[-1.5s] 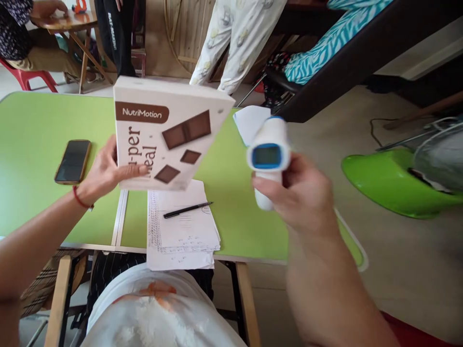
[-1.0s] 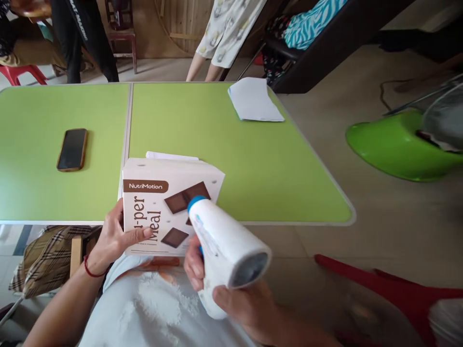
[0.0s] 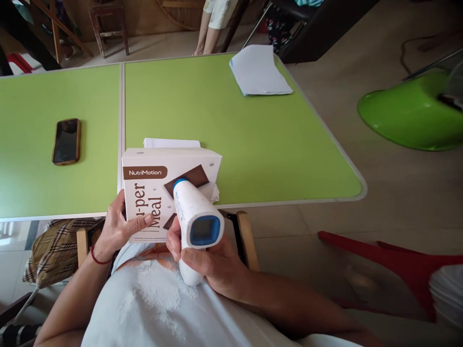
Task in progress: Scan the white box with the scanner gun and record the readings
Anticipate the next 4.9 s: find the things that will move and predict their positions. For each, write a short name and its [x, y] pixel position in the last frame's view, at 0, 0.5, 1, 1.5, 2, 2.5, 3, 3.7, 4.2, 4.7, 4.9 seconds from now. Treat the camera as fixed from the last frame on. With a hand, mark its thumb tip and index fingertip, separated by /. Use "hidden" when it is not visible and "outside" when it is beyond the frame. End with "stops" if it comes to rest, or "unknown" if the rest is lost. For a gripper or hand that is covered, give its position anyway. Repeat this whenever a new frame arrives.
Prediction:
white NutriMotion box: [168, 196] [168, 195] [164, 196] [149, 81] [155, 88] [163, 86] stops
white and blue scanner gun: [196, 224] [193, 224] [197, 226] [201, 109] [190, 126] [184, 123] stops
black pen: [184, 170] [184, 170] [184, 170] [184, 170] [184, 170] [184, 170] [190, 128] [179, 144] stops
left hand: [156, 214]/[145, 195] [156, 214]/[145, 196] [153, 217]/[145, 196] [139, 120]/[124, 95] [145, 120]/[137, 99] [155, 167]/[156, 163] [160, 176]/[157, 159] [159, 177]/[153, 163] stops
right hand: [178, 253]/[181, 248] [175, 252]/[181, 247] [179, 260]/[185, 257] [194, 135]/[201, 107] [194, 139]/[195, 125] [197, 167]/[195, 169] [176, 140]/[179, 136] [162, 149]/[167, 154] stops

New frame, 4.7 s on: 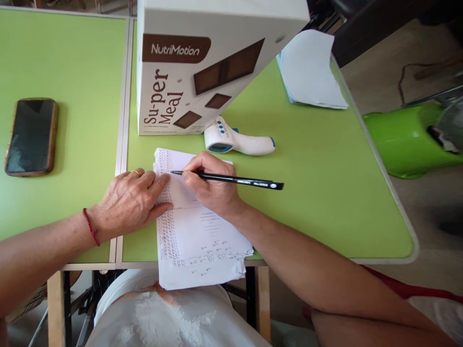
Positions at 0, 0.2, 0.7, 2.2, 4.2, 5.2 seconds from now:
white NutriMotion box: [208, 65] [208, 65] [208, 65] [208, 65] hidden [174, 288]
black pen: [227, 179] [228, 179] [229, 178] [232, 179] [329, 286] [329, 286]
left hand: [168, 204]/[161, 182] [168, 203]/[161, 181] [168, 203]/[162, 181] [168, 203]/[161, 181] [119, 71]/[104, 40] [151, 302]/[134, 243]

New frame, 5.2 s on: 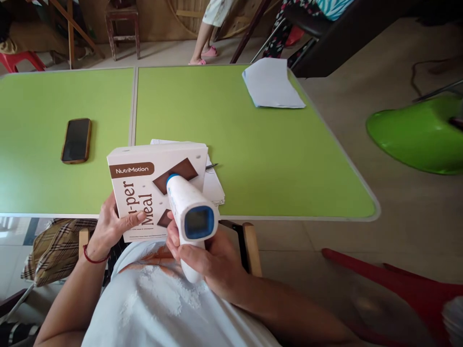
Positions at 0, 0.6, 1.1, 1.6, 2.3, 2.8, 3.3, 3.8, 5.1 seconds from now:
white NutriMotion box: [157, 190] [158, 190] [157, 192] [156, 193] [165, 81] [178, 89] stops
white and blue scanner gun: [190, 220] [185, 221] [185, 223] [187, 226] [201, 140] [196, 143] [195, 136] stops
black pen: [211, 167] [211, 167] [211, 167] [211, 167] [211, 167] [211, 167] [178, 157] [150, 119] [158, 124]
left hand: [149, 212]/[141, 194] [148, 213]/[140, 193] [148, 213]/[139, 192] [145, 214]/[140, 198] [152, 112]/[147, 91] [152, 133]/[143, 117] [159, 169]/[160, 166] [166, 182]/[163, 164] [166, 183]/[162, 164]
right hand: [174, 248]/[173, 234] [171, 247]/[168, 233] [171, 246]/[170, 236] [171, 255]/[170, 239] [203, 150]/[202, 131] [201, 153]/[200, 142] [208, 166]/[204, 172] [175, 153]/[178, 152] [171, 152]/[175, 157]

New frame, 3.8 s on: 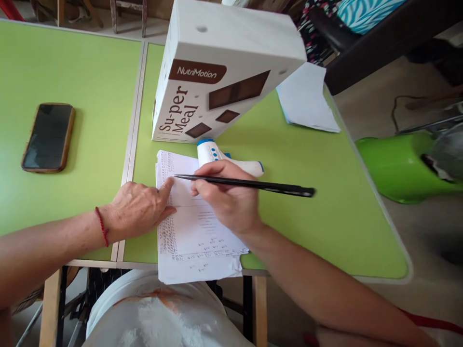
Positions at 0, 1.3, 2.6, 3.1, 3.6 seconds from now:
black pen: hidden [220, 167] [224, 168] [230, 166] [231, 166]
right hand: [194, 180]/[199, 178] [185, 174]/[191, 182] [188, 173]/[195, 181] stops

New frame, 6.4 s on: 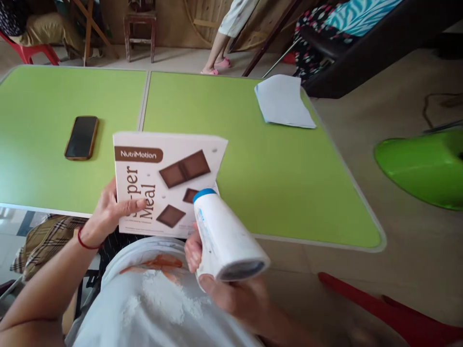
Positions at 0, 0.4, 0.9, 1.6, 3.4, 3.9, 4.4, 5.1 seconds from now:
white NutriMotion box: [166, 185] [170, 205] [170, 206] [169, 206] [188, 103] [194, 105] stops
white and blue scanner gun: [229, 228] [199, 249] [194, 244] [193, 245] [221, 155] [218, 150] stops
black pen: hidden hidden hidden hidden [192, 182] [192, 186] [213, 161] [210, 167]
left hand: [149, 201]/[145, 180] [155, 220]/[148, 195] [156, 221]/[146, 195] [155, 221]/[147, 195] [163, 150]/[155, 121] [156, 169]/[155, 169] [163, 182]/[164, 168] [164, 183]/[163, 170]

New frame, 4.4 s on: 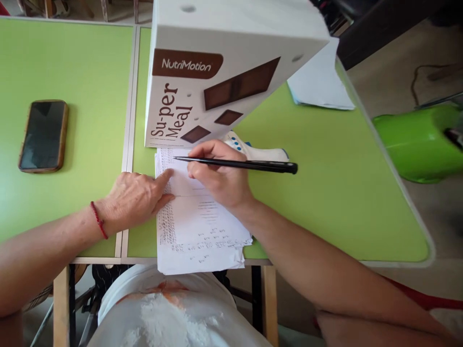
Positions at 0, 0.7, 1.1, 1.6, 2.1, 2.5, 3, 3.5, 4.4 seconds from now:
black pen: [236, 164] [229, 172] [227, 171] [230, 171] [229, 171] [231, 170] [232, 171] [232, 171] [257, 211]
right hand: [189, 164]/[193, 162] [183, 164]/[190, 172] [182, 165]/[190, 172] [185, 164]/[193, 172] [185, 166]/[193, 174] [186, 164]/[194, 172] [187, 165]/[195, 172] [186, 163]/[194, 171] [214, 166]/[209, 173]

